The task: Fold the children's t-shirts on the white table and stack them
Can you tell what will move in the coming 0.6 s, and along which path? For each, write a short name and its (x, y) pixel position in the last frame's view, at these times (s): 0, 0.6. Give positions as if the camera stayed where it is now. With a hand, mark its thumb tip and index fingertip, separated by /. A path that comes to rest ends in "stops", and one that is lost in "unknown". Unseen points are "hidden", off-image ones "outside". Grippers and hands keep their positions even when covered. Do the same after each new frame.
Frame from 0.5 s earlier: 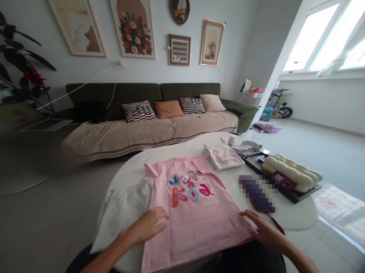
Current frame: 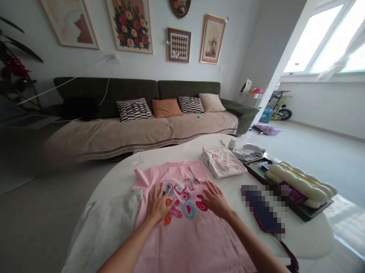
right hand: (203, 202)/(202, 193) (191, 181)/(192, 172)

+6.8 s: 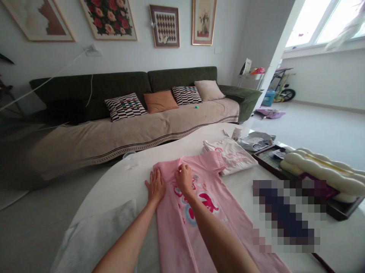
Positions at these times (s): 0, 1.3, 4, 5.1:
pink children's t-shirt: (197, 212) (199, 221) (194, 225) outside
left hand: (161, 178)/(158, 169) (179, 175)/(178, 169) (197, 232)/(190, 205) unknown

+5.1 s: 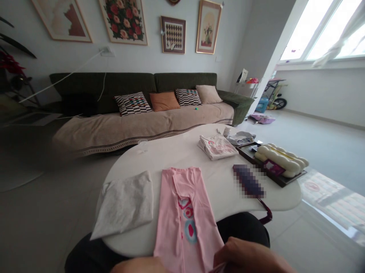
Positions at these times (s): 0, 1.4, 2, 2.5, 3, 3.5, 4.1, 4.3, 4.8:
pink children's t-shirt: (187, 220) (185, 194) (185, 195) (184, 195) stops
right hand: (230, 264)/outside (210, 197)/(209, 195) (203, 202)/(203, 203) (213, 198)/(213, 194) (188, 179)/(191, 170) stops

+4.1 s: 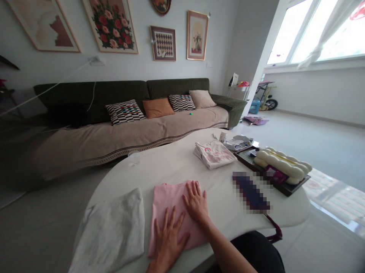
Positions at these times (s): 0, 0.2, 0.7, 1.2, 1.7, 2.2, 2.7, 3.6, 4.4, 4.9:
pink children's t-shirt: (177, 216) (178, 216) (178, 217) (178, 217) (178, 218) (178, 218) (181, 246) (177, 193) (184, 205) (193, 227)
left hand: (187, 232)/(183, 212) (177, 234)/(171, 214) stops

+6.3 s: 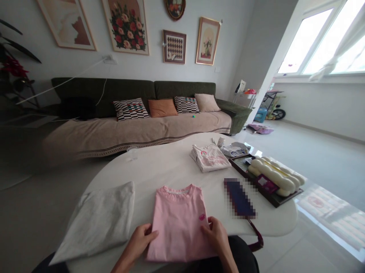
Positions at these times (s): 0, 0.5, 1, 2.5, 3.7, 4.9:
pink children's t-shirt: (180, 223) (182, 221) (181, 224) (214, 156) (208, 154) (208, 154)
left hand: (160, 232)/(161, 230) (161, 221)/(161, 219) (160, 221)/(158, 216) (201, 160)/(199, 154) (126, 239)/(130, 230) unknown
right hand: (205, 227)/(205, 227) (207, 222)/(211, 228) (206, 216)/(205, 223) (232, 153)/(231, 153) (178, 219)/(178, 206) (173, 236)/(173, 218)

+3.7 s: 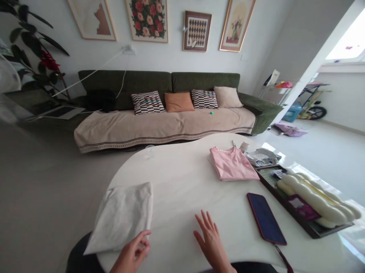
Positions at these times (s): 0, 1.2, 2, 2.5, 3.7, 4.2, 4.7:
light grey children's t-shirt: (123, 217) hidden (151, 217) (166, 229) (168, 214) (157, 168) (164, 213)
right hand: (197, 230)/(196, 215) (191, 248)/(191, 228) (209, 256)/(208, 258) (193, 271)/(185, 257) (205, 228)/(205, 223) (187, 132)/(185, 131) (212, 174)/(211, 172)

